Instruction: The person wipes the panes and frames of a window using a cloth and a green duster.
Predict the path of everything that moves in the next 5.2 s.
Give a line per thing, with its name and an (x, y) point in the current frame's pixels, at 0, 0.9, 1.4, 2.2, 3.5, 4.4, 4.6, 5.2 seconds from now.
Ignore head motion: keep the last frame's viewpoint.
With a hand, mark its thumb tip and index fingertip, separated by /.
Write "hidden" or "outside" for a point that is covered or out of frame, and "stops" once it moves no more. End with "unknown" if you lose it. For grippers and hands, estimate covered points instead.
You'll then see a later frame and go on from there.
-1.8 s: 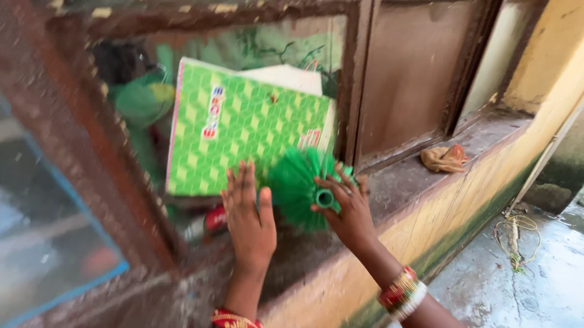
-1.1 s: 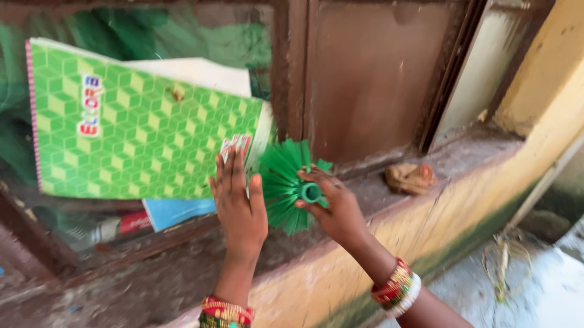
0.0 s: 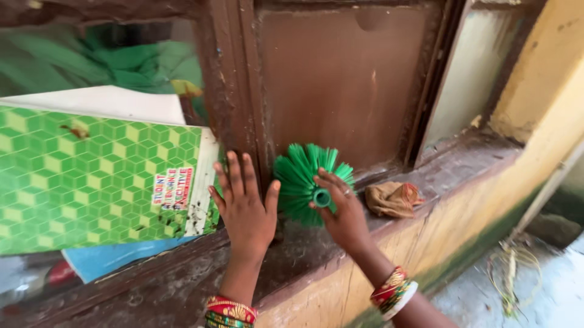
green round duster: (310, 184) (369, 112) (408, 116) (432, 114) (468, 101) (493, 110) (516, 82) (533, 72)
left hand: (277, 181)/(243, 153) (312, 144)/(280, 124) (349, 144)/(317, 128) (396, 133)/(371, 112) (460, 111)/(436, 96) (483, 108)/(461, 92) (490, 101)/(468, 84) (492, 97)/(474, 78)
right hand: (312, 205)/(316, 177) (368, 143)/(383, 114) (410, 145)/(419, 116) (425, 133)/(434, 111) (467, 121)/(479, 102) (499, 121)/(508, 104) (516, 99)/(533, 82) (530, 90)/(549, 75)

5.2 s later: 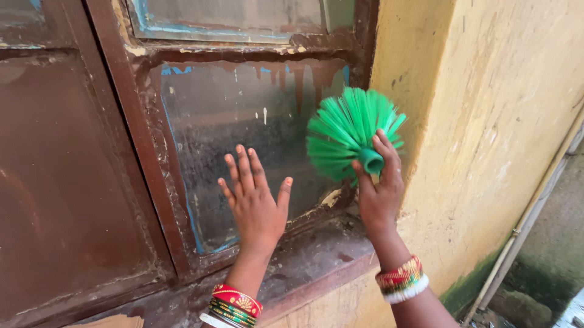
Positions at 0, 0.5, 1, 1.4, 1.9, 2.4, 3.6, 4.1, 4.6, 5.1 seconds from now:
green round duster: (354, 137) (342, 197) (333, 204) (242, 239) (192, 265) (96, 320) outside outside (58, 235) outside
left hand: (289, 179)/(248, 150) (282, 192)/(244, 166) (262, 220)/(224, 197) (217, 235)/(174, 210) (104, 285)/(46, 258) outside (26, 287)/outside (46, 267)/(16, 261) (104, 259)/(72, 236) (23, 290)/outside
right hand: (357, 166)/(376, 144) (351, 207)/(363, 189) (342, 216)/(356, 199) (248, 269)/(251, 239) (193, 290)/(194, 258) outside/(96, 306) (65, 235)/(72, 203) (136, 188)/(131, 160) (147, 186)/(142, 157) (148, 201)/(147, 166)

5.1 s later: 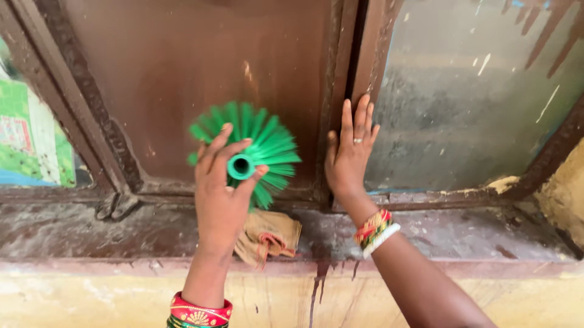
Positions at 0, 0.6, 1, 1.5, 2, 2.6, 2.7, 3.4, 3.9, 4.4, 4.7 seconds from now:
green round duster: (245, 157) (197, 164) (184, 166) (214, 169) (297, 161) (488, 71) (484, 74) (459, 82) (483, 83) (499, 68) (509, 62)
tan cloth: (268, 237) (253, 234) (252, 222) (269, 221) (362, 161) (513, 49) (535, 50) (520, 17) (491, 98) outside (535, 40)
left hand: (265, 169)/(246, 144) (216, 184)/(197, 156) (205, 186)/(188, 156) (232, 179)/(217, 153) (312, 158)/(293, 134) (504, 110)/(484, 60) (506, 108)/(476, 60) (467, 98)/(440, 66) (490, 99)/(463, 63) (508, 82)/(485, 45) (518, 77)/(495, 40)
right hand: (333, 132)/(348, 101) (226, 241)/(238, 217) (255, 211)/(257, 207) (256, 231)/(256, 206) (358, 171)/(354, 144) (451, 79)/(478, 39) (490, 58)/(522, 23) (478, 27)/outside (454, 103)/(498, 71) (566, 40)/outside (492, 43)/(550, 8)

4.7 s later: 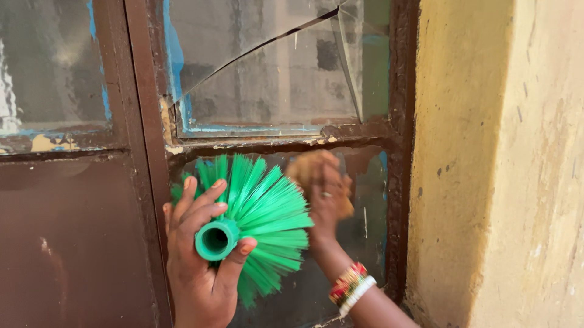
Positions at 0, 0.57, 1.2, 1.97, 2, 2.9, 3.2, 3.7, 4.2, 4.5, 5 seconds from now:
green round duster: (240, 226) (260, 211) (253, 206) outside outside outside outside (65, 292) outside outside outside
tan cloth: (318, 182) (361, 156) (341, 147) (264, 179) (265, 173) (288, 204) (245, 194) (324, 213) (243, 241) (243, 238) (153, 279)
left hand: (253, 237)/(221, 209) (270, 231)/(237, 203) (260, 240)/(221, 209) (1, 257)/outside outside outside (32, 271)/(7, 241) (110, 266)/(75, 255) outside/(22, 317) outside outside
right hand: (295, 187)/(320, 158) (348, 162)/(367, 135) (322, 158)/(335, 127) (256, 183)/(272, 151) (254, 177)/(269, 144) (282, 202)/(306, 180) (231, 196)/(254, 167) (312, 217)/(333, 190) (233, 244)/(239, 213) (246, 236)/(247, 212) (158, 267)/(165, 243)

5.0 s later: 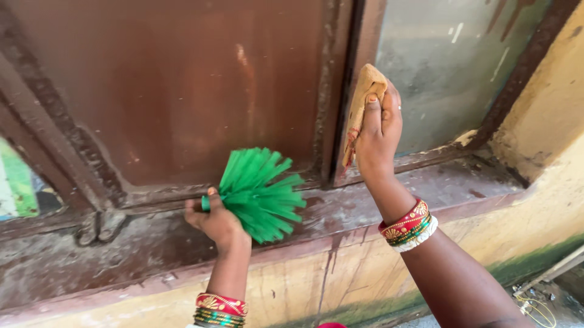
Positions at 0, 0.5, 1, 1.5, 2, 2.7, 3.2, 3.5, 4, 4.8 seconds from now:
green round duster: (255, 196) (247, 214) (254, 207) stops
tan cloth: (364, 108) (335, 124) (324, 128) (309, 131) (328, 104) (463, 8) outside outside outside outside
left hand: (210, 188)/(190, 196) (198, 201)/(189, 182) (228, 205)/(207, 189) (219, 188)/(200, 165) (236, 120)/(205, 88) outside outside outside outside outside
right hand: (374, 98)/(374, 77) (343, 112)/(341, 94) (332, 117)/(329, 97) (314, 118)/(312, 96) (335, 92)/(331, 67) (451, 6)/outside outside outside outside outside

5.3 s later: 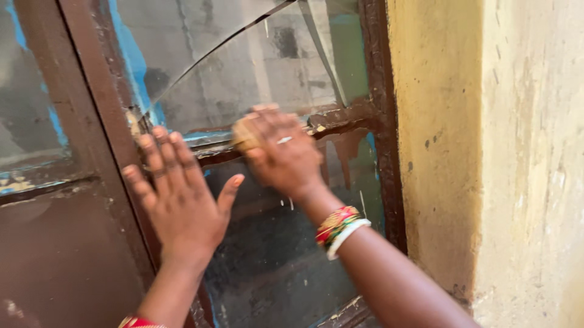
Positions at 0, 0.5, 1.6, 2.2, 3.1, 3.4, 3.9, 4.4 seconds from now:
tan cloth: (265, 138) (320, 128) (287, 136) (373, 158) (265, 265) (333, 226) (333, 292) (294, 310)
left hand: (238, 177)/(169, 136) (276, 165)/(219, 121) (296, 158)/(247, 118) (297, 179)/(253, 137) (273, 277)/(220, 238) (283, 279)/(236, 254) outside/(253, 298) outside/(246, 319)
right hand: (248, 148)/(254, 114) (306, 120)/(313, 96) (271, 149)/(275, 118) (365, 165)/(378, 141) (247, 290)/(243, 255) (327, 239)/(335, 208) (318, 306)/(340, 275) outside/(289, 300)

